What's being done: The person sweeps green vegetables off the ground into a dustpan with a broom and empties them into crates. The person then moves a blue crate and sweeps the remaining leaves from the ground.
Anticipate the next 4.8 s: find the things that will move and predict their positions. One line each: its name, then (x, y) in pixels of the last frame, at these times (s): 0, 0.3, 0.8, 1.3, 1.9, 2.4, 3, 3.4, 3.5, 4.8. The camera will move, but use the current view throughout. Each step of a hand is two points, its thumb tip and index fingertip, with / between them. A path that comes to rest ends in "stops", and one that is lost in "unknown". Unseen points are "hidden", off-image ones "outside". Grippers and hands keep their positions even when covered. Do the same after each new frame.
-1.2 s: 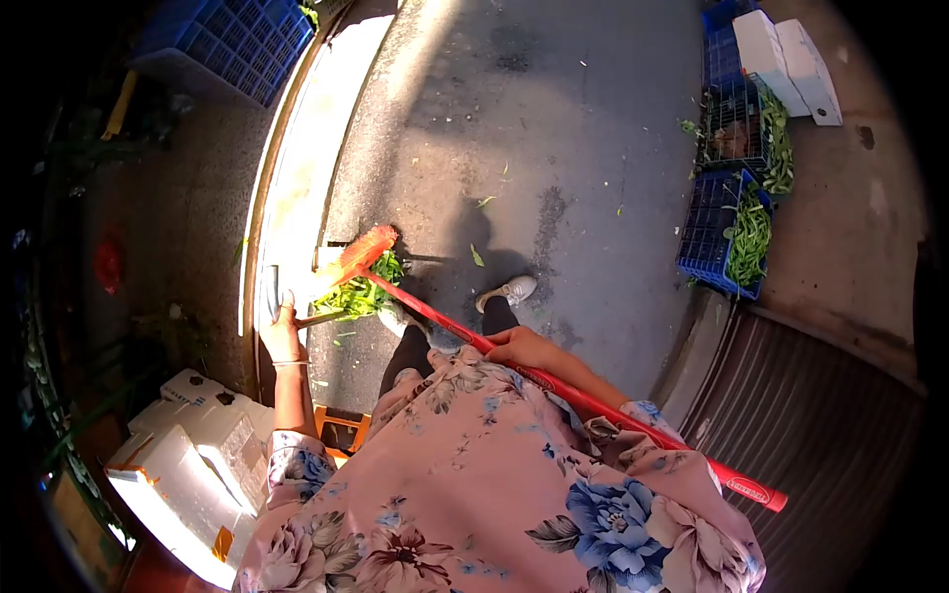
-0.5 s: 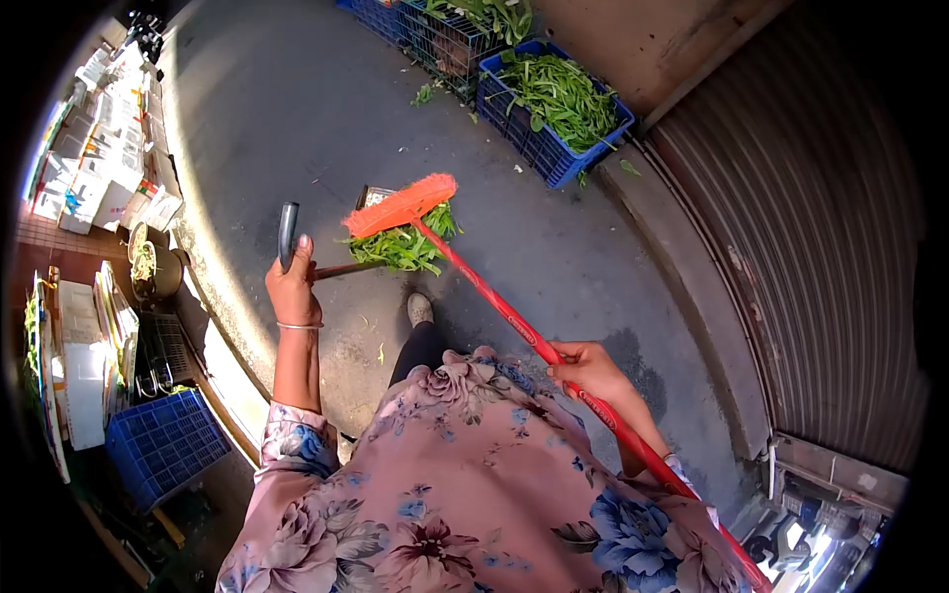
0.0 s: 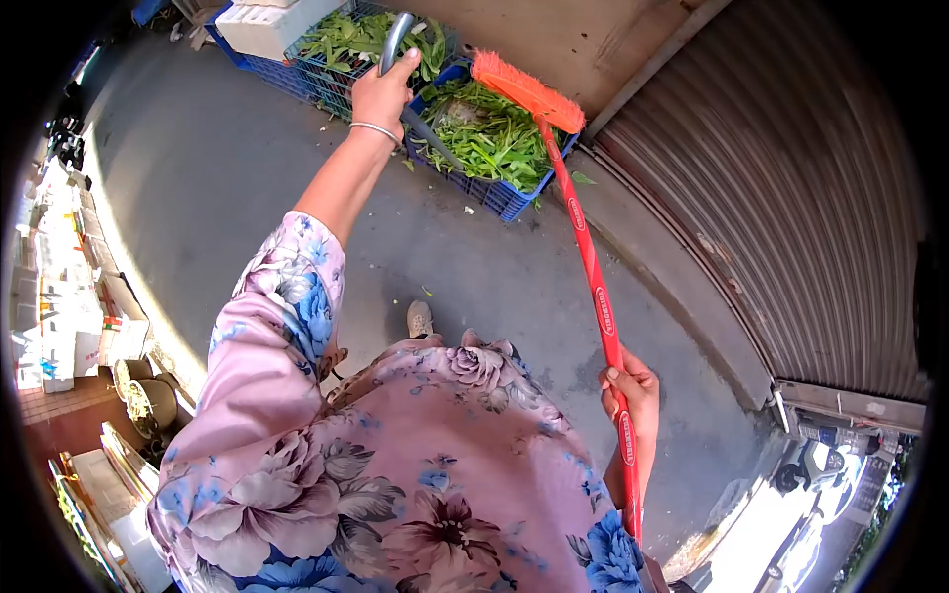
red broom with orange bristles: (584, 242) (609, 226) (626, 261) (629, 247) (627, 210) (622, 215) (662, 147) (660, 183) (639, 206) (360, 363)
long-handled metal dustpan: (463, 141) (497, 105) (514, 99) (519, 93) (497, 110) (474, 110) (540, 53) (567, 83) (583, 103) (653, 384)
bunch of green vegetable leaves: (486, 141) (513, 111) (531, 110) (538, 101) hidden hidden hidden hidden hidden hidden
left hand: (420, 52)/(407, 71) (515, 33)/(500, 49) (520, 117)/(508, 123) (523, 104)/(515, 106) (531, 50)/(513, 54) (505, 53)/(487, 56) (531, 20)/(518, 26) (567, 29)/(557, 34) (600, 45)/(586, 45) (724, 358)/(717, 346)
right hand: (610, 372)/(607, 345) (624, 345)/(623, 327) (647, 319)/(641, 317) (647, 299)/(642, 299) (644, 254)/(637, 255) (642, 255)/(635, 257) (729, 191)/(714, 192) (687, 229)/(673, 234) (652, 258)/(636, 259) (344, 338)/(348, 331)

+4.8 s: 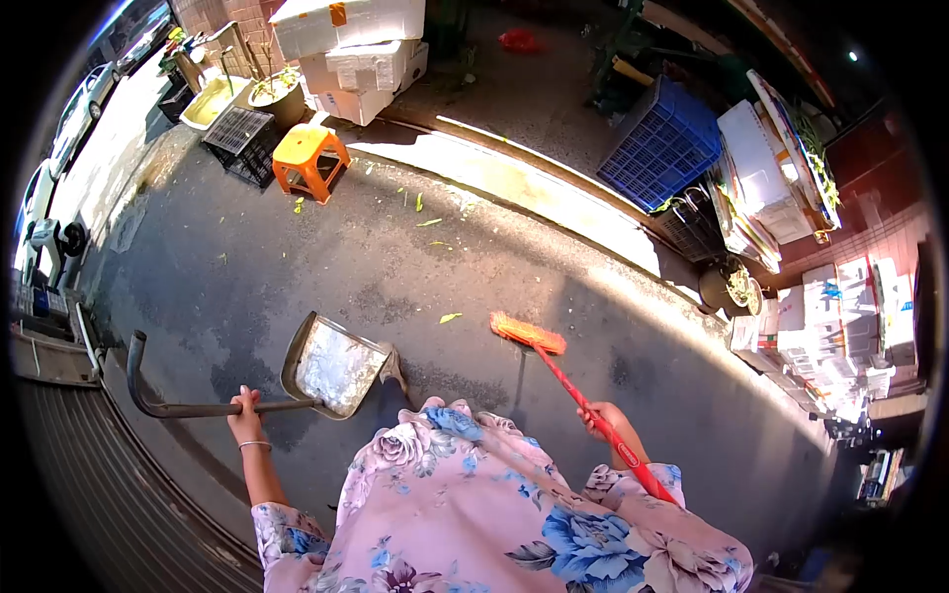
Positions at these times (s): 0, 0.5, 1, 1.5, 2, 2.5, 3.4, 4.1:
red broom with orange bristles: (572, 390) (572, 377) (608, 345) (693, 282) (740, 204) (728, 191) (694, 172) (679, 186)
long-handled metal dustpan: (334, 368) (351, 283) (467, 217) (591, 213) (634, 204) (663, 193) (657, 184) (634, 194)
left hand: (242, 386)/(252, 400) (329, 240)/(321, 254) (468, 173)/(455, 179) (594, 156)/(585, 160) (649, 180)/(646, 180) (671, 177)/(669, 173) (666, 175)/(658, 167) (598, 210)/(591, 213)
right hand: (585, 405)/(580, 408) (592, 398)/(593, 380) (625, 329)/(621, 336) (725, 269)/(719, 275) (760, 197)/(757, 199) (742, 171)/(738, 178) (706, 151)/(706, 155) (675, 233)/(671, 232)

